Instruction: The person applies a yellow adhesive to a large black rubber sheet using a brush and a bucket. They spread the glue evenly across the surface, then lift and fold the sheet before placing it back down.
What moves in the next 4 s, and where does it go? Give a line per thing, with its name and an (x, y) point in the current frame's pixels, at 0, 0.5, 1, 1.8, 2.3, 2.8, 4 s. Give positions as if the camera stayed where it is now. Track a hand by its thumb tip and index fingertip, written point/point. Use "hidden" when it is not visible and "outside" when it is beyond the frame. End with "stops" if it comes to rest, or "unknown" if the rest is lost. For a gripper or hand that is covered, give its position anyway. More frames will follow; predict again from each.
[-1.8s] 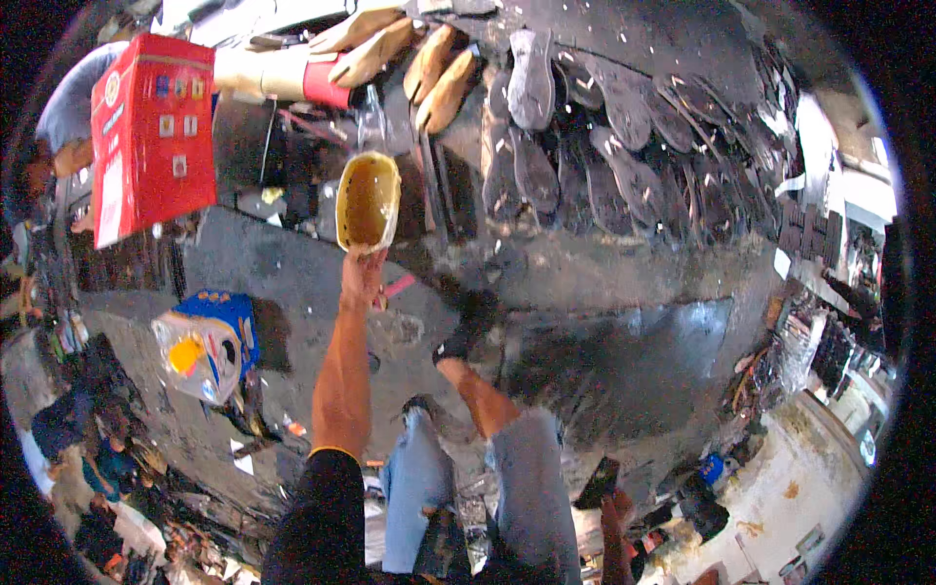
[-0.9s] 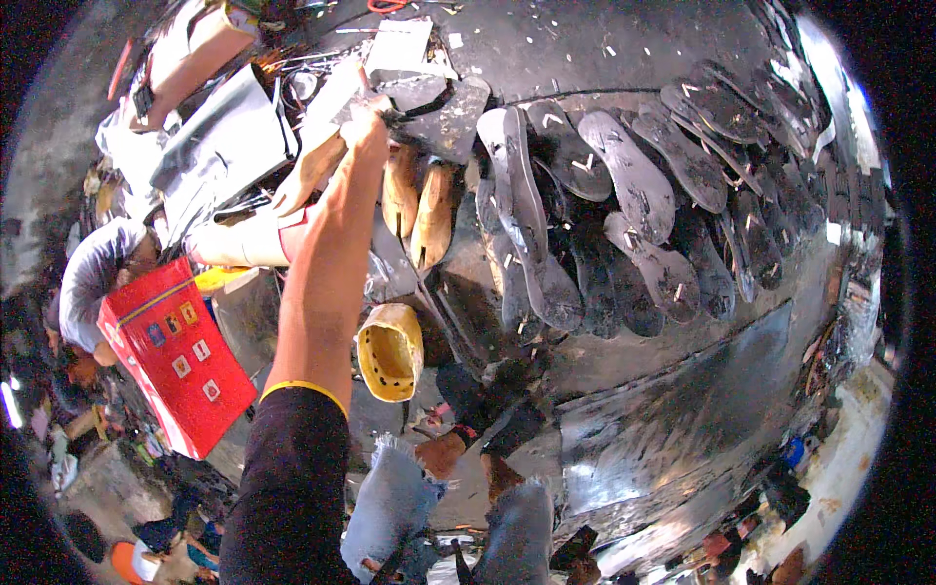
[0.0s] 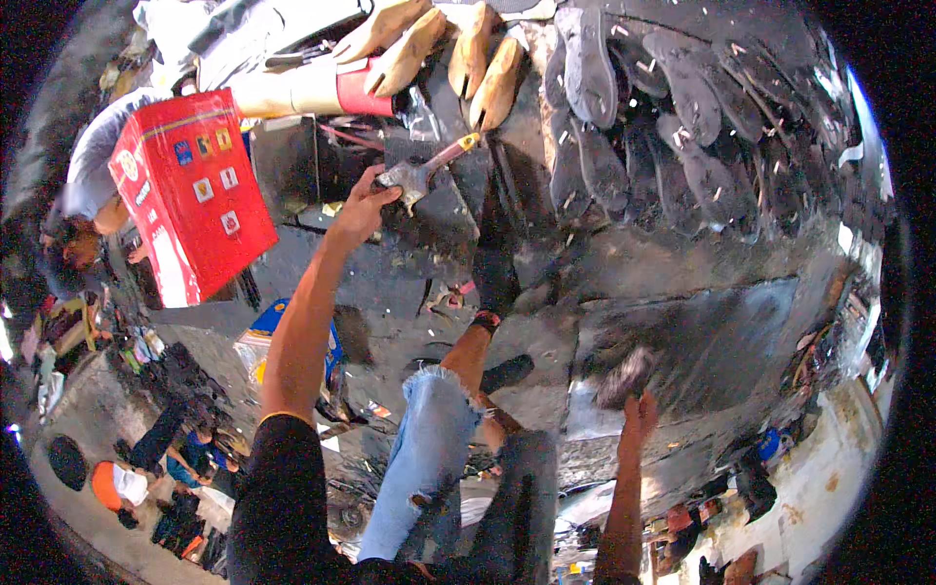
small black scraper: (624, 377) (428, 225) (409, 212) hidden hidden hidden hidden
dark square rubber piece: (431, 222) (381, 246) (381, 246) hidden hidden hidden hidden
glue brush: (424, 171) (388, 180) hidden hidden hidden hidden hidden
large black rubber sheet: (687, 351) (687, 351) (687, 351) (641, 352) (638, 368) (695, 400) (731, 461)
left hand: (395, 189)/(392, 168) (320, 236)/(307, 222) (314, 359)/(308, 346) (579, 272)/(574, 247) (586, 290)/(576, 271) (673, 385)/(660, 367) (861, 416)/(861, 396)
right hand: (635, 401)/(643, 391) (449, 264)/(452, 244) (588, 450)/(591, 448) (555, 428)/(547, 425) (576, 445)/(574, 441) (583, 464)/(573, 463) (665, 547)/(659, 539)

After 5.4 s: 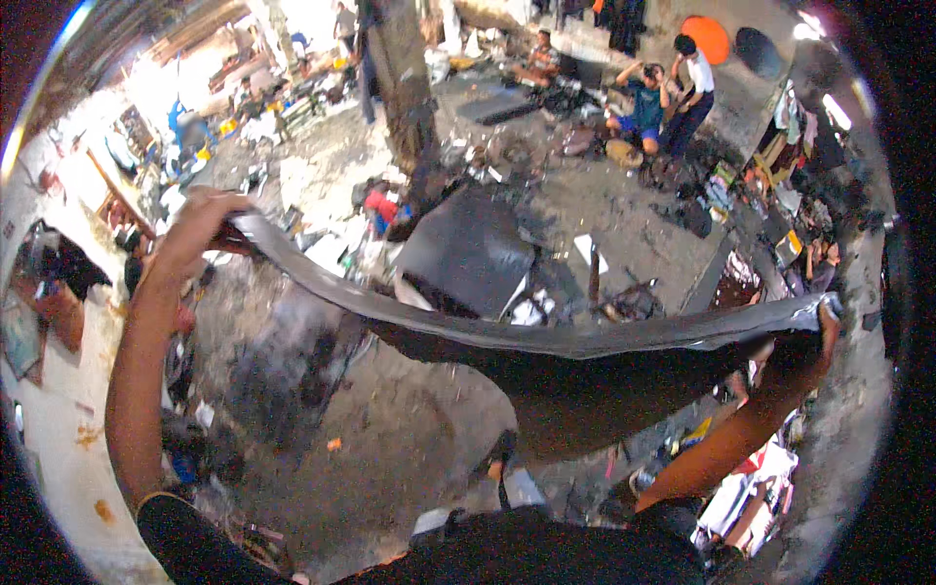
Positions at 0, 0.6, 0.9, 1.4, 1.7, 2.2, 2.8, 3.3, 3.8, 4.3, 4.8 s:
large black rubber sheet: (570, 373) (636, 160) (477, 149) (539, 182) (489, 216) (435, 272) (480, 253) stops
black flip-flop: (580, 508) (580, 508) (580, 508) (580, 508) (580, 508) (580, 508) (580, 508) (580, 508) (580, 508) (579, 501) (406, 504)
left hand: (237, 198)/(240, 214) (456, 2)/(458, 5) (460, 9)/(457, 14) (560, 36)/(555, 37) (454, 62)/(447, 63) (347, 187)/(342, 188) (316, 272)/(317, 276) (445, 259)/(452, 256) (441, 330)/(437, 326) (470, 335)/(464, 334) (540, 434)/(527, 435)
right hand: (822, 307)/(812, 287) (831, 238)/(825, 234) (492, 302)/(486, 302) (488, 295)/(481, 300) (466, 282)/(463, 287) (373, 337)/(372, 348) (288, 527)/(294, 535) (320, 478)/(314, 480) (469, 536)/(465, 538) (578, 500)/(581, 514) (391, 504)/(382, 510)

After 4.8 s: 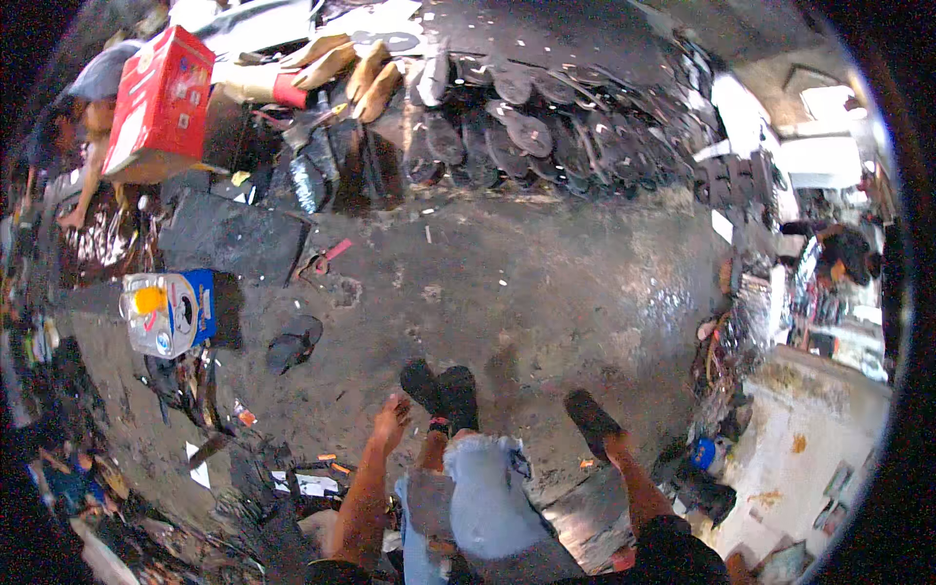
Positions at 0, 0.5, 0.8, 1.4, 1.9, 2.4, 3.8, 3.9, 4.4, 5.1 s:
black flip-flop: (592, 423) (574, 558) (548, 508) (518, 541) (527, 504) (527, 504) hidden hidden hidden hidden
left hand: (393, 396)/(405, 396) (443, 401)/(445, 403) (418, 395)/(423, 394) (393, 373)/(388, 377) (295, 423)/(285, 424) (228, 443)/(245, 456) (499, 533)/(500, 535) (485, 528)/(491, 529) (448, 510)/(450, 506) (184, 470)/(190, 459)
right hand: (605, 434)/(613, 426) (597, 560)/(588, 564) (550, 525)/(551, 527) (515, 553)/(517, 552) (475, 540)/(474, 540) (509, 532)/(521, 523) (369, 210)/(367, 210) (290, 270)/(290, 261) (153, 507)/(148, 508) (209, 580)/(208, 579)

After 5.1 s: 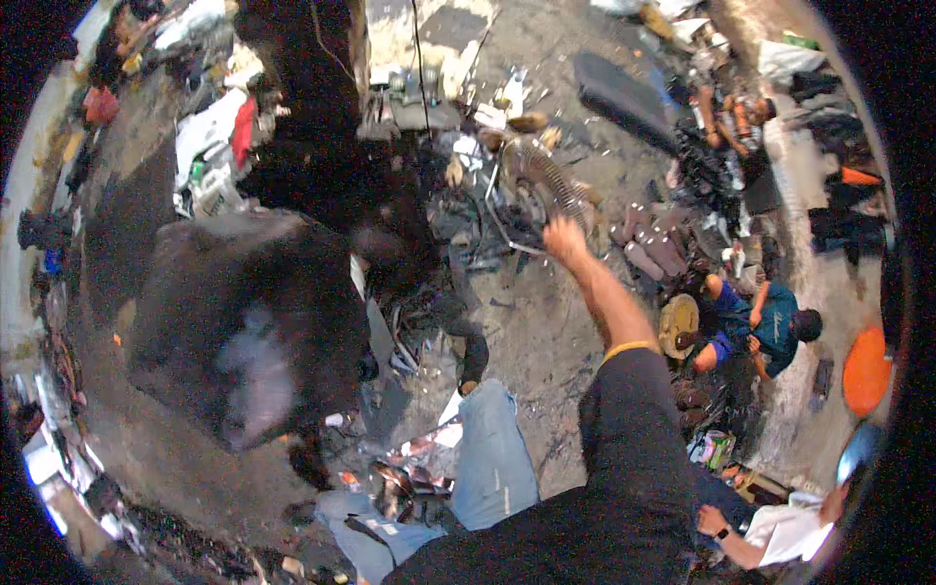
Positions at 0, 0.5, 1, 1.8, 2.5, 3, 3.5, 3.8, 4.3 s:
metal floor fan: (538, 183) (527, 202) (533, 252) (456, 404) (449, 410) (451, 403) (464, 398) stops
left hand: (348, 554)/(345, 550) (444, 563)/(441, 560) (518, 580)/(513, 576) outside outside outside outside outside outside
right hand: (530, 246)/(533, 245) (530, 205)/(530, 196) (559, 245)/(565, 227) (473, 387)/(488, 382) (472, 399)/(485, 399) (478, 392)/(493, 393) (496, 398)/(505, 361) (478, 413)/(497, 369) (474, 419)/(494, 370)

